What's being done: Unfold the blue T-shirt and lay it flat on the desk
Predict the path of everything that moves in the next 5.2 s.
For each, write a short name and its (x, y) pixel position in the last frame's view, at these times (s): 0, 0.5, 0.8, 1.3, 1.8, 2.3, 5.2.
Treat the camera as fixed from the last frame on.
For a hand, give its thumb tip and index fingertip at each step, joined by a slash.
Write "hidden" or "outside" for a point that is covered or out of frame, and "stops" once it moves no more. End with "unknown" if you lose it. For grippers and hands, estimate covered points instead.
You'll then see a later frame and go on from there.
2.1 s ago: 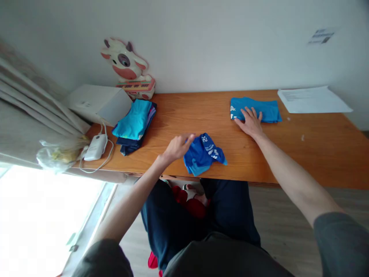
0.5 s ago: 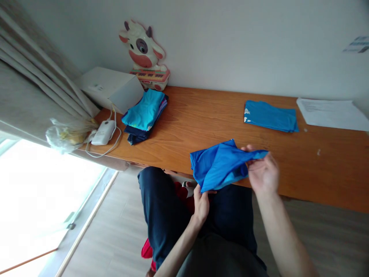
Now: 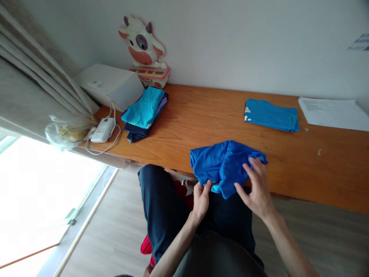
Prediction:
blue Yantai Marathon T-shirt: (227, 166) (237, 160) (231, 161) (219, 158) (248, 161) (257, 205) (226, 206)
left hand: (210, 179)/(213, 184) (191, 174)/(194, 178) (192, 177)/(195, 181) (183, 139)/(185, 150) (209, 181)/(209, 182) (229, 189)/(221, 174) (193, 200)/(195, 197)
right hand: (237, 182)/(242, 165) (286, 155)/(291, 150) (267, 169)/(273, 155) (229, 161)/(229, 163) (275, 151)/(266, 148) (303, 231)/(272, 195) (253, 218)/(253, 221)

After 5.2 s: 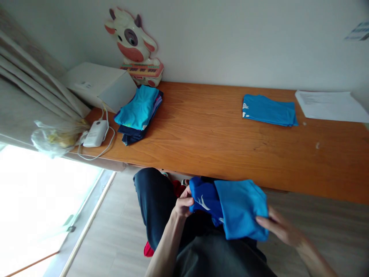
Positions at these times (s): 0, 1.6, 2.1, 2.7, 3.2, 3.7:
blue Yantai Marathon T-shirt: (228, 206) (258, 199) (254, 196) (246, 175) (236, 164) (236, 164)
left hand: (194, 202)/(196, 199) (213, 210)/(207, 210) (206, 203)/(204, 209) (208, 129)/(205, 127) (207, 159)/(208, 144) (203, 149)/(199, 133)

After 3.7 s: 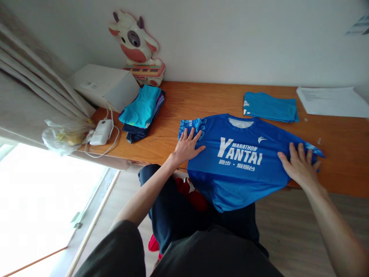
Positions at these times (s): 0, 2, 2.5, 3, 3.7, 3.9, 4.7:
left hand: (205, 146)/(201, 131) (219, 135)/(213, 119) (217, 136)/(211, 120) (186, 127)/(182, 121) (175, 125)/(169, 126) (192, 116)/(186, 115) (205, 134)/(206, 124)

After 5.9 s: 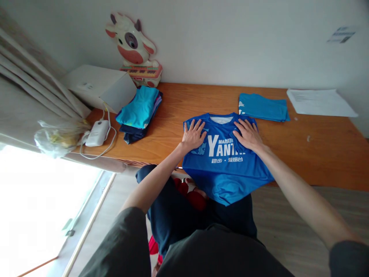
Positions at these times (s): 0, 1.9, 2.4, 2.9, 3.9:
right hand: (235, 132)/(235, 122) (259, 129)/(260, 126) (252, 139)/(255, 130) (301, 144)/(296, 144) (287, 144)/(297, 127)

